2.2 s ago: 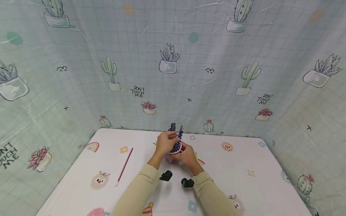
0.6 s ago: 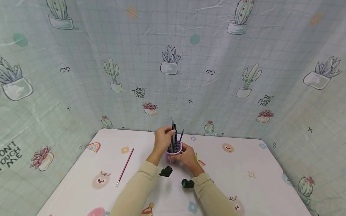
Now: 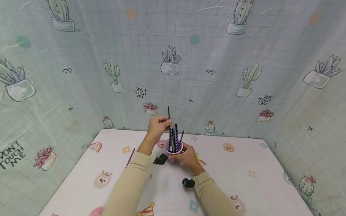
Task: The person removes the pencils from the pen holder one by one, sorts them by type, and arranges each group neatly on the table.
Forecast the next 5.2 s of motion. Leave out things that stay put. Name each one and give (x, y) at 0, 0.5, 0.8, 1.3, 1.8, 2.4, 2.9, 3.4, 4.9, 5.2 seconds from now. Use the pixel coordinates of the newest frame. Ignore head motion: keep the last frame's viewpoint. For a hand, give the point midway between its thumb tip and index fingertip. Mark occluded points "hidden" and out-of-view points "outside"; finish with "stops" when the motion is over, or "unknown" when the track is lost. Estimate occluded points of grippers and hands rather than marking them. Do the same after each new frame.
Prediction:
black pencil with white end: (170, 126) (159, 139) (149, 147) (135, 158) (130, 162) (128, 163) (129, 165) stops
left hand: (169, 120) (161, 131) (151, 138) (138, 150) (132, 156) (130, 158) (129, 159) (133, 153) (160, 146) (165, 146)

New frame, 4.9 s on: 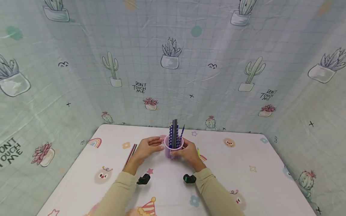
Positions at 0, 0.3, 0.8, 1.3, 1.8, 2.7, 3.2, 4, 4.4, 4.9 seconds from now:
blue patterned pencil: (182, 134) (182, 134) (182, 134) (182, 134) (182, 134) (181, 135) (185, 130) (201, 134) (204, 139) (205, 149)
left hand: (161, 142) (165, 142) (170, 141) (173, 142) stops
right hand: (173, 145) (173, 145) (174, 145) (173, 145) (179, 144) (179, 131) (186, 121) (200, 123) (203, 128) (203, 137)

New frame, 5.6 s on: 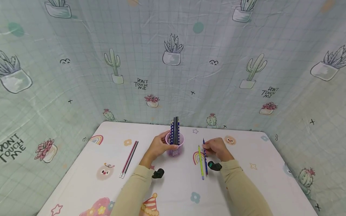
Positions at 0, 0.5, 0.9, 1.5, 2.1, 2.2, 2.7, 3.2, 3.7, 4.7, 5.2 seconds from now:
blue patterned pencil: (205, 157) (205, 160) (204, 161) (204, 162) (203, 161) (203, 161) (203, 161) (203, 162) (201, 149) stops
right hand: (203, 146) (201, 150) (201, 152) (201, 153) (200, 152) (200, 152) (200, 152) (200, 150) (195, 144) (182, 142) (178, 142)

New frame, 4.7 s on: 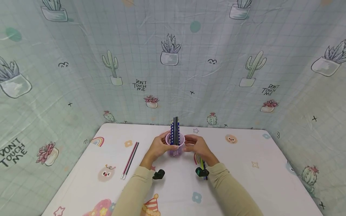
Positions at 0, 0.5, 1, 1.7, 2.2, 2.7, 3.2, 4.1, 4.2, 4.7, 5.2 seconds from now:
second black pencil with white end: hidden hidden hidden hidden hidden hidden (176, 126) (174, 126) (173, 125) (162, 122) (150, 130)
left hand: (174, 139) (174, 139) (174, 139) (168, 134) (173, 130) (178, 131) (179, 132) (173, 123) (172, 122) (161, 118) (149, 125)
right hand: (182, 143) (178, 143) (174, 143) stops

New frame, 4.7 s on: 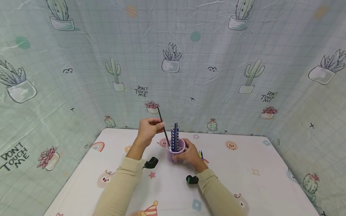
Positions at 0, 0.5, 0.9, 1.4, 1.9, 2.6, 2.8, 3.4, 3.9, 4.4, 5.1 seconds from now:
second black pencil with white end: (163, 127) (151, 135) (146, 142) (141, 149) (137, 156) (134, 161) (133, 162) stops
left hand: (162, 123) (150, 129) (147, 136) (142, 143) (138, 151) (134, 158) (134, 159) (133, 159) (140, 152) (155, 144) (169, 144)

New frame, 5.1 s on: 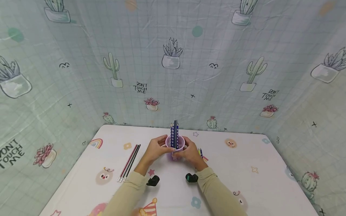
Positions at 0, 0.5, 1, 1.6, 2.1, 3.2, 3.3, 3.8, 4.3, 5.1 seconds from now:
blue pencil with white dots: hidden hidden hidden hidden (177, 136) (191, 126) (193, 127) (201, 136) (206, 148) (207, 163)
right hand: (174, 146) (174, 146) (176, 146) (182, 139) (176, 130) (192, 115) (194, 115) (201, 124) (205, 135) (203, 153)

